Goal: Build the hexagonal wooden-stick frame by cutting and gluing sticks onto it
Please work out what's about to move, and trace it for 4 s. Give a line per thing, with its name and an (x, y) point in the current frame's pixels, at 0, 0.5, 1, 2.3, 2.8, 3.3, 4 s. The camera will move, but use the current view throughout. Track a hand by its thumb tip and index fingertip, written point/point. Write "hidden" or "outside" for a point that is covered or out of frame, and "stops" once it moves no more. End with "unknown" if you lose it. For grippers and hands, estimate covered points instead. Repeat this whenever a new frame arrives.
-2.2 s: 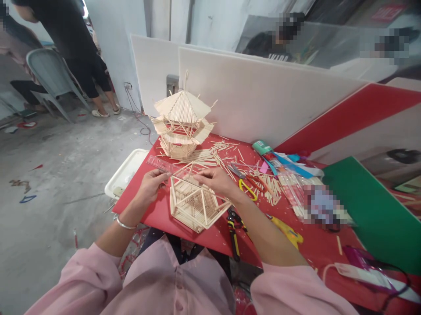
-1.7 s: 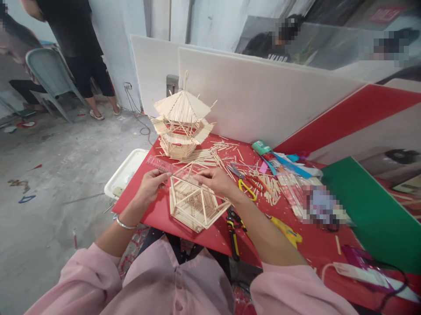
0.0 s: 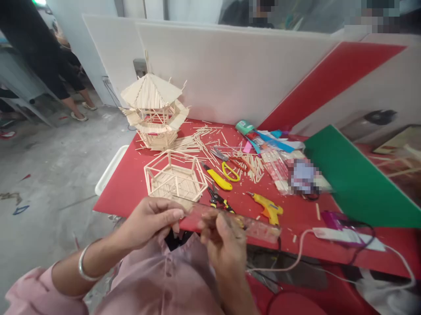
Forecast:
clear plastic ruler: (227, 222) (220, 206) (212, 198) (210, 195) stops
left hand: (182, 207)/(181, 220) (168, 181)/(169, 179) (175, 173)/(182, 170) stops
right hand: (218, 214)/(208, 212) (227, 207)/(229, 202) (219, 197)/(220, 194) (218, 194)/(218, 192) stops

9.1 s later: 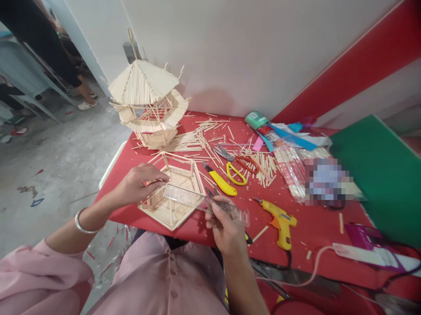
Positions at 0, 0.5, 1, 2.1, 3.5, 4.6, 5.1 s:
clear plastic ruler: (206, 204) (205, 204) (205, 204) (145, 147) (136, 167) stops
left hand: (164, 182)/(170, 181) (164, 182)/(171, 181) (164, 182)/(171, 181) (148, 154)/(145, 155) (131, 160)/(128, 172) (135, 163)/(130, 173) (135, 163)/(131, 173)
right hand: (213, 204)/(215, 199) (213, 204)/(215, 199) (212, 203)/(214, 199) (137, 133)/(142, 128) (158, 171)/(162, 172) stops

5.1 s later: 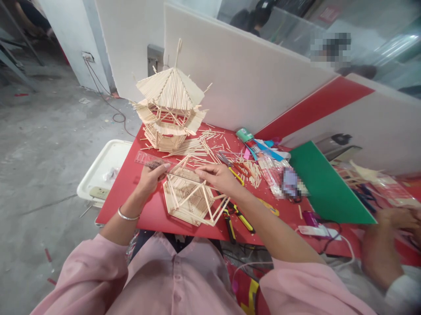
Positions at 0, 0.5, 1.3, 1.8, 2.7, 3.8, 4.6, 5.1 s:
clear plastic ruler: (170, 171) (169, 171) (169, 171) (169, 170) (169, 170) (188, 169) (198, 179) (200, 178)
left hand: (169, 164)/(161, 174) (170, 164)/(160, 175) (169, 164)/(161, 175) (169, 164)/(161, 175) (170, 164)/(161, 175) (162, 159)/(162, 166) (171, 167)/(167, 171) (171, 167)/(167, 171)
right hand: (195, 173)/(193, 175) (196, 173)/(193, 175) (195, 173)/(193, 175) (195, 173)/(193, 175) (196, 173)/(193, 175) (219, 173)/(214, 174) (227, 181)/(223, 180) (225, 181)/(222, 181)

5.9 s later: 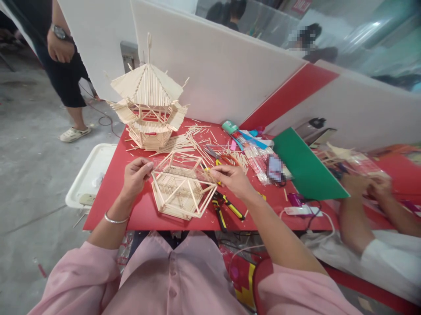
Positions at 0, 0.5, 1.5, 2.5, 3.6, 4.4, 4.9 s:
clear plastic ruler: (183, 172) (171, 164) (156, 165) stops
left hand: (153, 163)/(150, 169) (141, 157)/(141, 163) (136, 154)/(138, 159) (140, 156)/(140, 160) stops
right hand: (210, 171)/(208, 171) (198, 165)/(197, 165) (182, 168)/(179, 166) (182, 166)/(179, 165) (192, 187)/(194, 196) (188, 168)/(185, 169) (187, 168)/(184, 168)

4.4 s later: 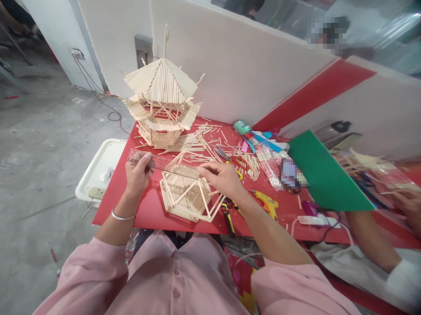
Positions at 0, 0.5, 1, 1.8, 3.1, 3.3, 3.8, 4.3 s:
clear plastic ruler: (165, 165) (165, 165) (165, 165) (165, 165) (175, 150) (200, 150) (250, 146) (271, 160)
left hand: (151, 153)/(151, 158) (152, 153)/(152, 158) (151, 153)/(152, 158) (152, 154)/(152, 158) (170, 137)/(165, 144) (212, 142)/(204, 143) (249, 150)/(246, 146) (232, 166)/(223, 164)
right hand: (199, 169)/(195, 170) (199, 169)/(195, 169) (199, 169)/(196, 169) (199, 169)/(196, 170) (206, 165)/(200, 163) (219, 164)/(212, 157) (249, 156)/(239, 157) (259, 167)/(246, 163)

